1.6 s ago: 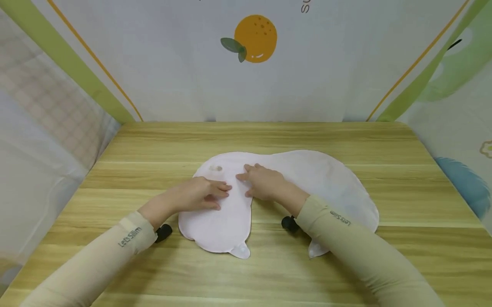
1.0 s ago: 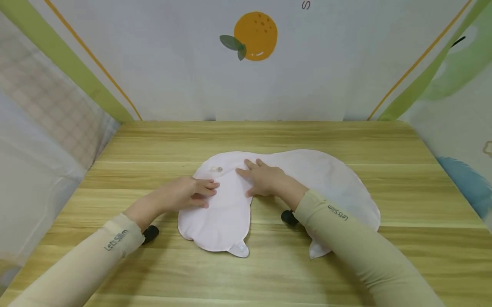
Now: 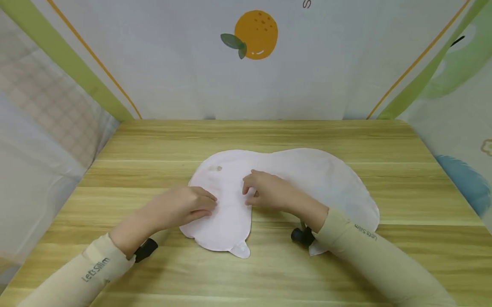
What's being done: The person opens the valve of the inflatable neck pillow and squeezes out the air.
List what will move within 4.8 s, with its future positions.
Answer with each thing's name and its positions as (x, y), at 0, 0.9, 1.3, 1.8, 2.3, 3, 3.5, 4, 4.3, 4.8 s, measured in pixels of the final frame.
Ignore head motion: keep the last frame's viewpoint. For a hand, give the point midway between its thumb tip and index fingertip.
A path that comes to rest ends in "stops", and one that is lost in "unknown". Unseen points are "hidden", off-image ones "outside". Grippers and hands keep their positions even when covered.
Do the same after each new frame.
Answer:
left hand: (208, 212) (219, 230) (216, 230) (212, 228) (204, 226) (190, 220) (207, 222) (210, 219) (206, 216) (202, 213)
right hand: (243, 199) (239, 218) (238, 217) (233, 211) (233, 212) (234, 209) (234, 208) (229, 207) (228, 204) (229, 202)

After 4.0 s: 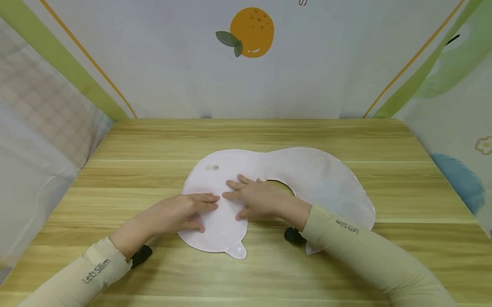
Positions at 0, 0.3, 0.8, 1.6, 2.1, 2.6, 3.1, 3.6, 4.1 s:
left hand: (206, 219) (202, 216) (198, 213) (205, 201) (202, 197) (198, 194) (206, 188) (200, 188) (198, 188)
right hand: (225, 207) (225, 204) (225, 201) (224, 192) unknown

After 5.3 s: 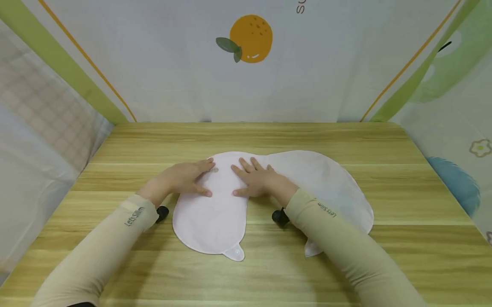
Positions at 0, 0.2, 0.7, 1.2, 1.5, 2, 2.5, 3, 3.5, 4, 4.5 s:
left hand: (209, 179) (200, 179) (191, 200) (190, 213) (190, 214) (191, 208) (198, 201) (194, 202) (211, 192) (211, 189) (226, 167)

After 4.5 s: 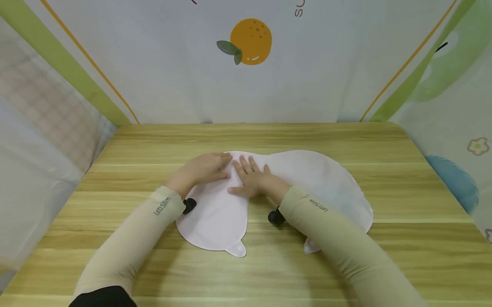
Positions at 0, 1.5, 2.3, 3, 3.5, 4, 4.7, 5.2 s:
left hand: (228, 167) (230, 169) (228, 169) (232, 173) (230, 173) (223, 174) stops
right hand: (228, 175) (256, 170) (271, 168) (276, 173) (280, 176) (291, 176) (301, 176) (312, 176)

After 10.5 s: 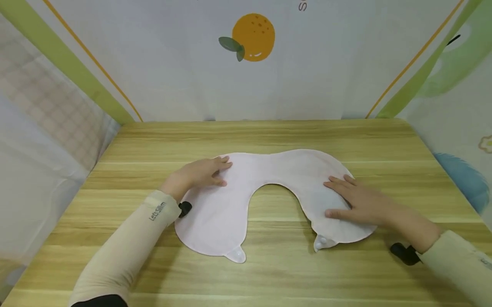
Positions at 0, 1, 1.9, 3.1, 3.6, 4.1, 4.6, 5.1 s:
left hand: (225, 174) (227, 180) (191, 219) (196, 214) (196, 214) (195, 212) (196, 209) (196, 203)
right hand: (320, 198) (331, 193) (363, 204) (322, 212) (322, 210) (321, 209) (322, 205) (320, 199)

